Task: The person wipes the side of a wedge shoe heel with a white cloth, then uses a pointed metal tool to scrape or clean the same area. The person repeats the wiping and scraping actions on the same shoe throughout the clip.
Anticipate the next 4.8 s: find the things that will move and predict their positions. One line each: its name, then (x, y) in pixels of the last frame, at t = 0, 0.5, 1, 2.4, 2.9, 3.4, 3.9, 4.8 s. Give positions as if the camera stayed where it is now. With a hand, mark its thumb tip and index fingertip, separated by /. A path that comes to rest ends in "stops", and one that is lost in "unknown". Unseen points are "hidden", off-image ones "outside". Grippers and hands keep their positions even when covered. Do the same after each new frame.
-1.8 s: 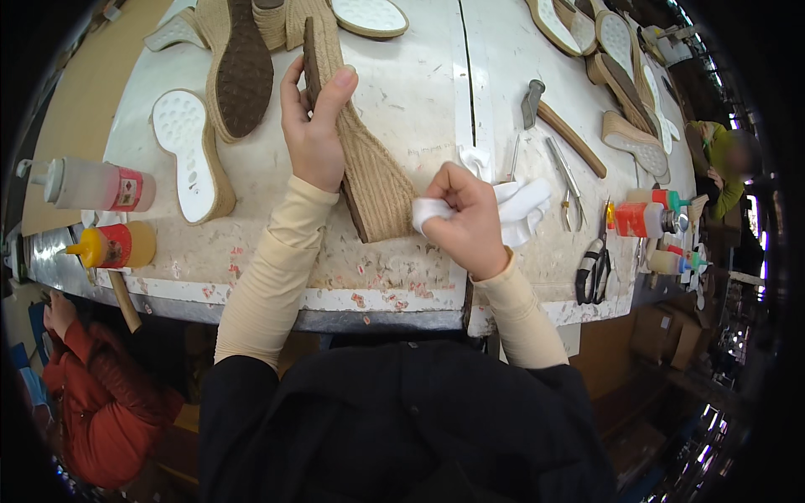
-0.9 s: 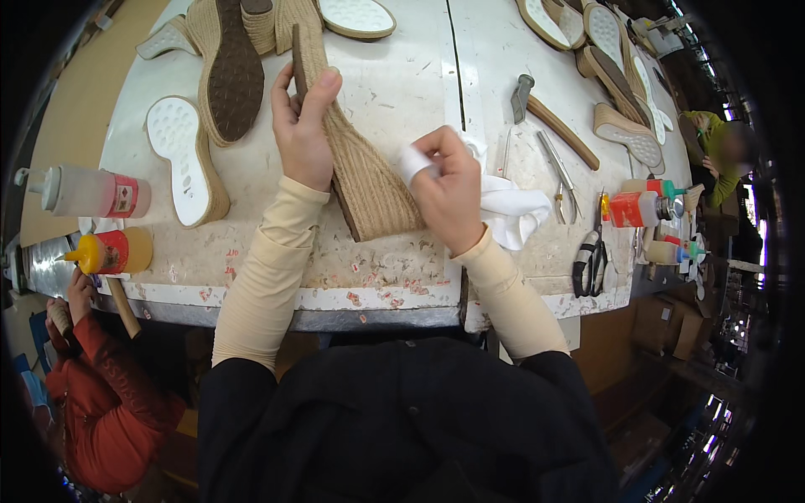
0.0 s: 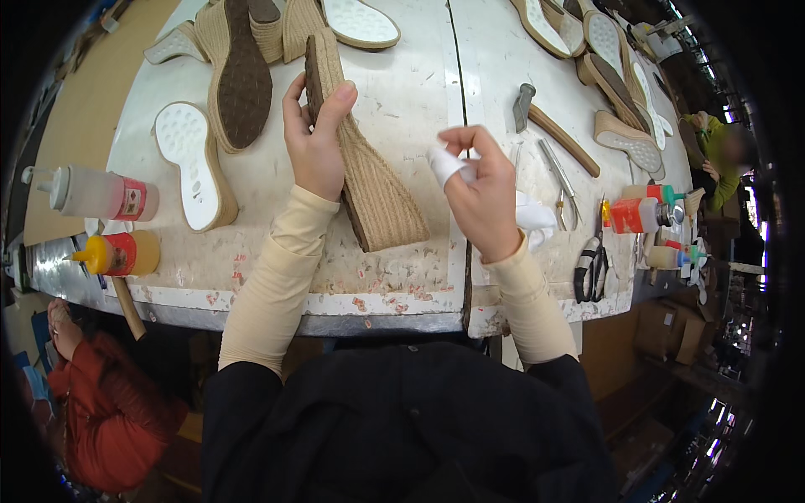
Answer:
white wiping cloth: (525, 211) (511, 220) (628, 273) (551, 223) (507, 218) (507, 221) (507, 220) (500, 215)
left hand: (345, 87)/(315, 80) (345, 89)/(315, 78) (320, 91)/(303, 83) (347, 88)/(314, 75) (359, 91)/(321, 72) (361, 93)/(320, 71) (360, 94)/(319, 72) (353, 94)/(314, 72)
right hand: (434, 161)/(441, 144) (423, 192)/(427, 181) (680, 241)/(683, 232) (558, 213)/(568, 196) (416, 210)/(427, 204) stops

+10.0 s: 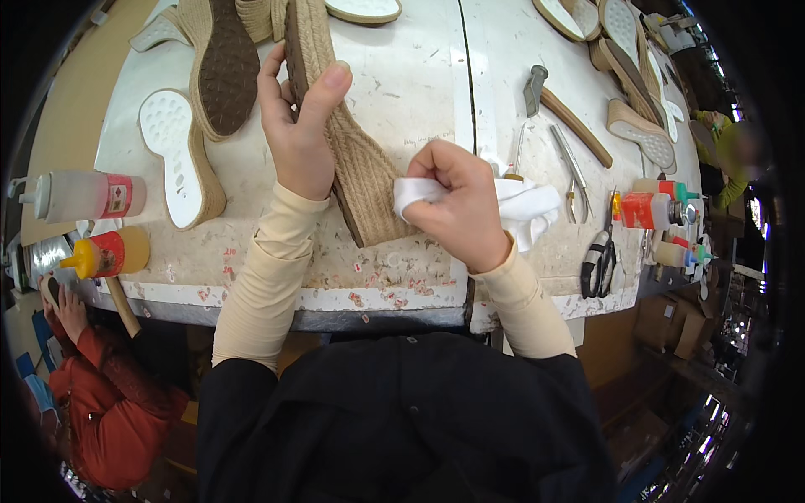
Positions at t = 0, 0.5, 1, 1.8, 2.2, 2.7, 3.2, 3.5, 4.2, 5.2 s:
white wiping cloth: (508, 202) (506, 206) (512, 204) (506, 212) (527, 213) (534, 212) (520, 211) (508, 208) (513, 208) (510, 202)
right hand: (411, 196)/(424, 192) (411, 190)/(425, 186) (411, 196)/(424, 192) (410, 179)/(415, 150) (457, 159)/(445, 148) (461, 165)/(449, 158) (419, 195)/(425, 183) (409, 191)/(416, 182) stops

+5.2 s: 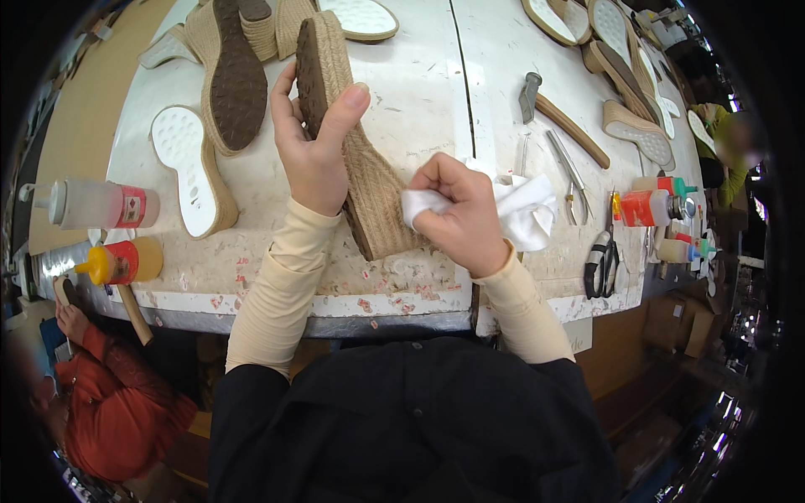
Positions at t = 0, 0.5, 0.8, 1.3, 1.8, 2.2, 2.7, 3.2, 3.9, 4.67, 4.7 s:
jute-wrapped wedge sole with brown tread: (361, 157) (349, 154) (350, 152) (349, 152) (349, 152) (342, 149) (345, 150) stops
white wiping cloth: (508, 206) (503, 205) (512, 202) (509, 205) (513, 202) (530, 202) (511, 203) (522, 186) (519, 196) (470, 150) (470, 150)
left hand: (358, 88)/(308, 67) (337, 81)/(302, 74) (326, 79)/(310, 77) (334, 80)/(299, 75) (333, 79)/(296, 71) (325, 75)/(290, 79) (342, 74)/(289, 75) (350, 76)/(296, 74) (350, 78)/(301, 76) (323, 73)/(297, 77) (312, 73)/(297, 77)
right hand: (414, 198)/(419, 192) (410, 183)/(405, 180) (432, 171)/(421, 167) (423, 184)/(423, 186) (421, 197)/(417, 193) (455, 170)/(452, 173) (418, 210)/(407, 187) (430, 173)/(433, 162) (429, 212)/(414, 191) (475, 133)/(482, 141) (477, 133)/(483, 144)

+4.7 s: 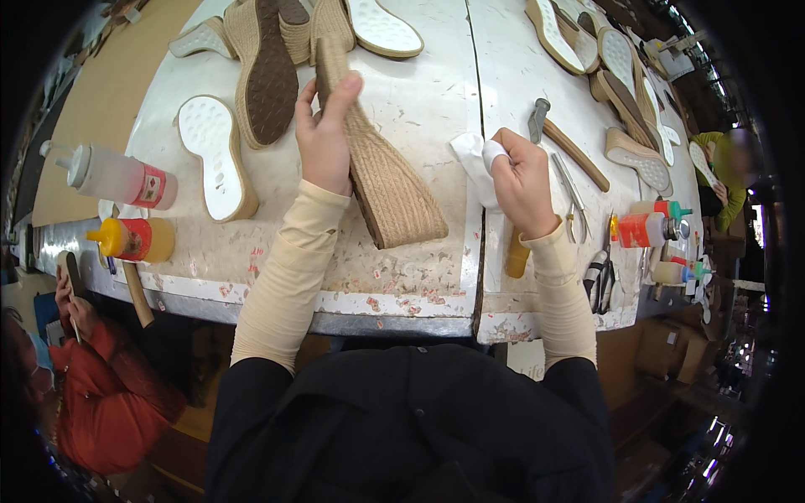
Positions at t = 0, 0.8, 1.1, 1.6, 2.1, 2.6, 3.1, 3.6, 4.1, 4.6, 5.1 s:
jute-wrapped wedge sole with brown tread: (371, 153) (347, 150) (347, 151) (357, 155) (361, 163) (363, 162) (371, 165) (377, 165) (381, 166) (385, 169) (386, 170)
white wiping cloth: (482, 166) (482, 169) (488, 172) (488, 175) (565, 242) (651, 273) (632, 267) (666, 271) (523, 210) (508, 202) (505, 200)
left hand: (347, 80)/(327, 83) (305, 89)/(300, 88) (301, 91)/(298, 90) (308, 87)/(316, 92) (327, 92)/(317, 93) (351, 92)/(334, 86) (355, 93)/(340, 88) (368, 91)/(333, 88) (387, 98)/(348, 73) (394, 101)/(353, 76) (399, 103)/(358, 76)
right hand: (489, 151)/(494, 161) (506, 161)/(494, 146) (505, 168)/(493, 154) (503, 155)/(495, 158) (625, 212)/(622, 210) (681, 235)/(690, 242) (672, 227)/(672, 228) (705, 248)/(720, 249) (430, 199)/(432, 189) (413, 201)/(424, 196) (415, 202)/(422, 193)

